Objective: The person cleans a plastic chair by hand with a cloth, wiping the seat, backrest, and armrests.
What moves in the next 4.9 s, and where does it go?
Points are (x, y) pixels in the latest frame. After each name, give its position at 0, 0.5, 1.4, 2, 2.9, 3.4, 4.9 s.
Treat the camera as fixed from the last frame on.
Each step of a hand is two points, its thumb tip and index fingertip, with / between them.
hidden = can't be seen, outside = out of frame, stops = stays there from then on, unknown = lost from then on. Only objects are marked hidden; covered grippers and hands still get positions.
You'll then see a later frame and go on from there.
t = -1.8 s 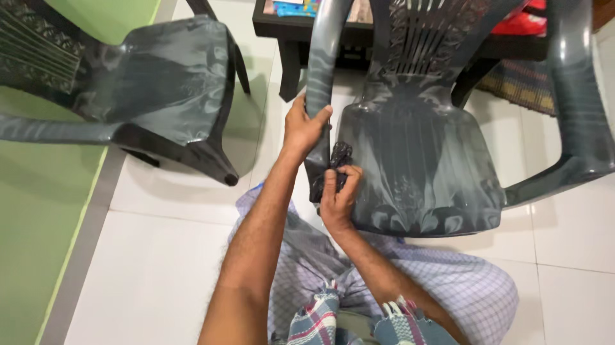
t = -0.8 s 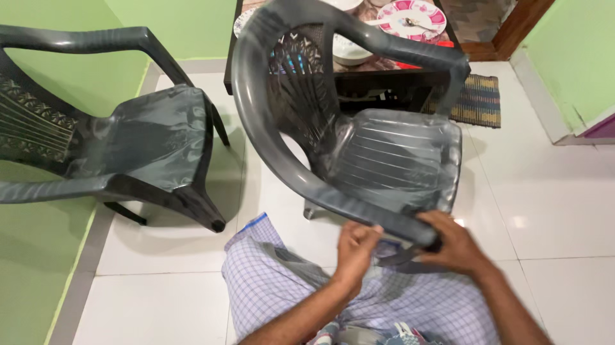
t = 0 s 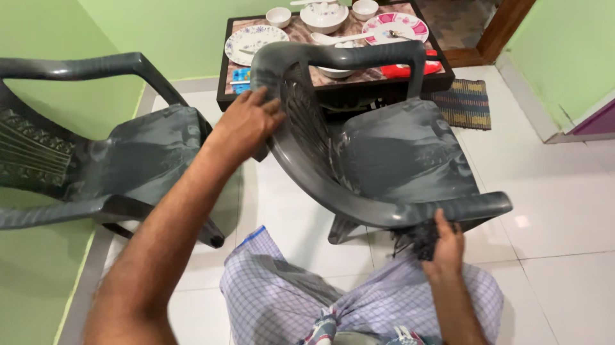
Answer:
dark grey plastic armchair: (360, 149) (383, 182) (347, 179) (336, 152) (320, 155) (300, 165) (358, 138)
black cleaning cloth: (419, 238) (516, 216) (480, 162) (464, 82) (386, 86) (333, 88) (425, 65)
left hand: (264, 124)/(279, 114) (336, 228)/(347, 214) (356, 171)/(307, 156) (363, 44)/(327, 82) (347, 51)/(310, 87) (343, 51)/(323, 89) (353, 51)/(314, 93)
right hand: (440, 213)/(437, 208) (526, 189)/(514, 189) (509, 141)/(492, 136) (449, 88)/(500, 71) (366, 86)/(395, 75) (311, 95)/(333, 91) (434, 41)/(438, 31)

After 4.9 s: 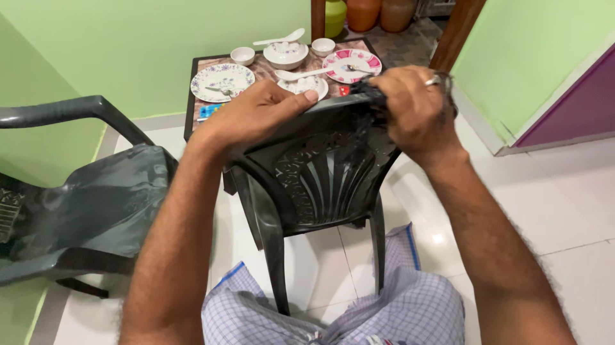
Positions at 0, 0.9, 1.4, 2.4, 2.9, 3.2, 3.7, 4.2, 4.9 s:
dark grey plastic armchair: (322, 172) (322, 171) (299, 183) (310, 189) (305, 191) (298, 190) (290, 195) (288, 184) (287, 184)
black cleaning cloth: (373, 107) (433, 138) (416, 114) (471, 108) (291, 115) (336, 116) (357, 136) (282, 133) (286, 175)
left hand: (310, 98)/(279, 135) (310, 94)/(271, 124) (301, 98)/(261, 131) (308, 92)/(276, 125) (305, 126)/(272, 129) (306, 130)/(303, 112) (236, 60)/(300, 62) (207, 113)/(236, 119) (270, 143)/(273, 139)
right hand: (378, 88)/(379, 81) (447, 119)/(442, 114) (445, 107)/(438, 96) (514, 82)/(485, 80) (317, 81)/(312, 75) (346, 98)/(348, 76) (370, 97)/(362, 84) (290, 106)/(284, 98) (203, 180)/(197, 168)

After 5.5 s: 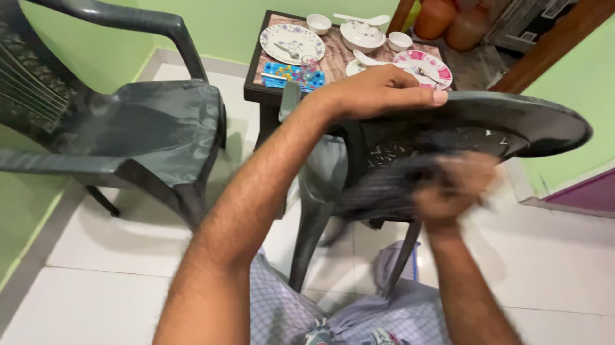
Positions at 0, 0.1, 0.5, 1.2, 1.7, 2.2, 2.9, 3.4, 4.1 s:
dark grey plastic armchair: (389, 153) (407, 173) (459, 185) (415, 182) (418, 168) (404, 158) (408, 194) (429, 182) (389, 182)
black cleaning cloth: (394, 187) (555, 170) (398, 134) (535, 162) (371, 154) (373, 155) (376, 156) (523, 152) (423, 134)
left hand: (440, 99)/(404, 117) (441, 100)/(410, 121) (446, 112)/(393, 124) (437, 108)/(380, 113) (438, 101)/(381, 108) (435, 98)/(387, 119) (430, 106)/(384, 118) (434, 114)/(380, 116) (408, 123)/(407, 120)
right hand: (441, 163)/(444, 154) (567, 161)/(610, 175) (393, 133)/(430, 120) (536, 154)/(563, 150) (342, 146)/(334, 131) (288, 151)/(279, 136) (393, 152)/(412, 140) (519, 130)/(547, 135) (421, 126)/(465, 114)

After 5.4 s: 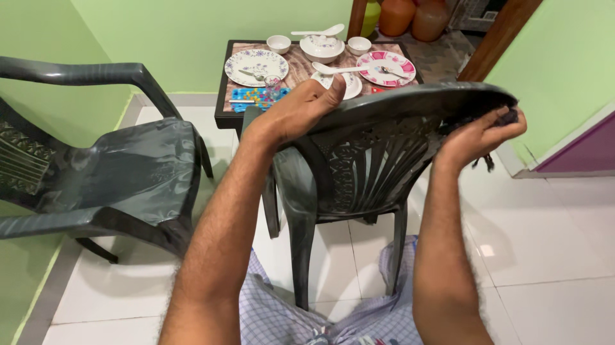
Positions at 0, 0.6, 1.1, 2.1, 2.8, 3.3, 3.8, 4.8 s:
dark grey plastic armchair: (360, 168) (358, 171) (376, 170) (402, 157) (402, 145) (404, 146) (367, 161) (376, 165)
black cleaning cloth: (476, 125) (305, 149) (481, 124) (476, 122) (444, 143) (449, 138) (436, 119) (418, 120)
left hand: (339, 85)/(303, 111) (342, 94)/(304, 122) (358, 122)/(313, 129) (423, 105)/(403, 98) (415, 98)/(387, 105) (422, 91)/(399, 93) (416, 89)/(392, 89) (419, 97)/(398, 94)
right hand: (506, 107)/(508, 103) (275, 164)/(266, 146) (481, 116)/(505, 107) (478, 119)/(487, 117) (463, 120)/(452, 118) (469, 123)/(467, 116) (428, 115)/(434, 110) (431, 134)/(429, 107)

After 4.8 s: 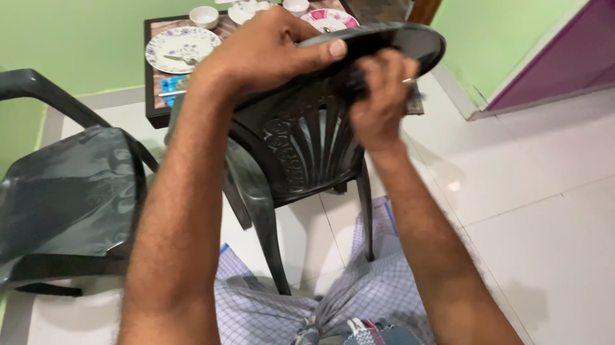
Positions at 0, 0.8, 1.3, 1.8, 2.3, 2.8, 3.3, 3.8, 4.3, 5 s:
dark grey plastic armchair: (312, 144) (310, 142) (296, 145) (282, 156) (307, 138) (311, 132) (303, 139) (306, 142) (310, 134) (310, 143)
black cleaning cloth: (356, 81) (365, 86) (301, 83) (318, 85) (278, 134) (275, 136) (246, 128) (268, 198) (260, 132) (345, 164)
left hand: (341, 53)/(322, 54) (281, 59)/(264, 71) (257, 28)/(229, 70) (266, 35)/(239, 78) (281, 56)/(255, 80) (282, 48)/(261, 76) (278, 48)/(253, 83) (282, 46)/(249, 84) (280, 44)/(240, 82) (281, 45)/(240, 82)
right hand: (372, 94)/(364, 64) (332, 86)/(320, 69) (314, 90)/(299, 67) (285, 100)/(273, 77) (257, 157)/(253, 146) (258, 164)/(247, 157) (229, 146)/(213, 133) (277, 208)/(275, 205) (248, 154)/(240, 146) (344, 177)/(336, 175)

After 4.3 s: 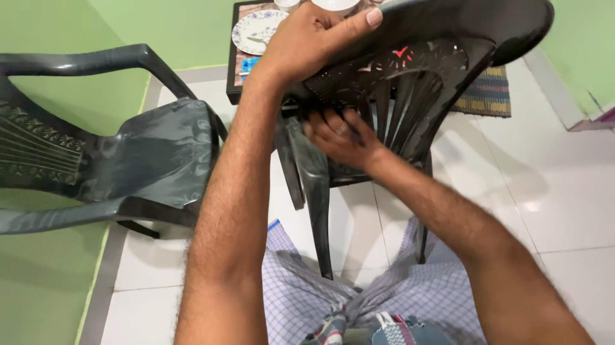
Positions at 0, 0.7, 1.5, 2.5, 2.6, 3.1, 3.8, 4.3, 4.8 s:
dark grey plastic armchair: (384, 115) (383, 124) (403, 126) (514, 122) (523, 126) (574, 137) (586, 131) (603, 117) (585, 116)
black cleaning cloth: (332, 110) (409, 155) (382, 205) (450, 219) (437, 235) (520, 221) outside (509, 169) (460, 193)
left hand: (371, 20)/(324, 58) (374, 21)/(325, 57) (382, 62)/(371, 60) outside outside (443, 182)/(431, 154) (521, 196)/(512, 171) (492, 149)/(515, 159) (463, 176)/(452, 169)
right hand: (317, 131)/(311, 122) (406, 168)/(397, 166) (400, 188)/(395, 184) (452, 209)/(474, 188) (426, 218)/(449, 194) (539, 191)/(567, 184) outside (507, 171)/(521, 151) (586, 172)/(593, 175)

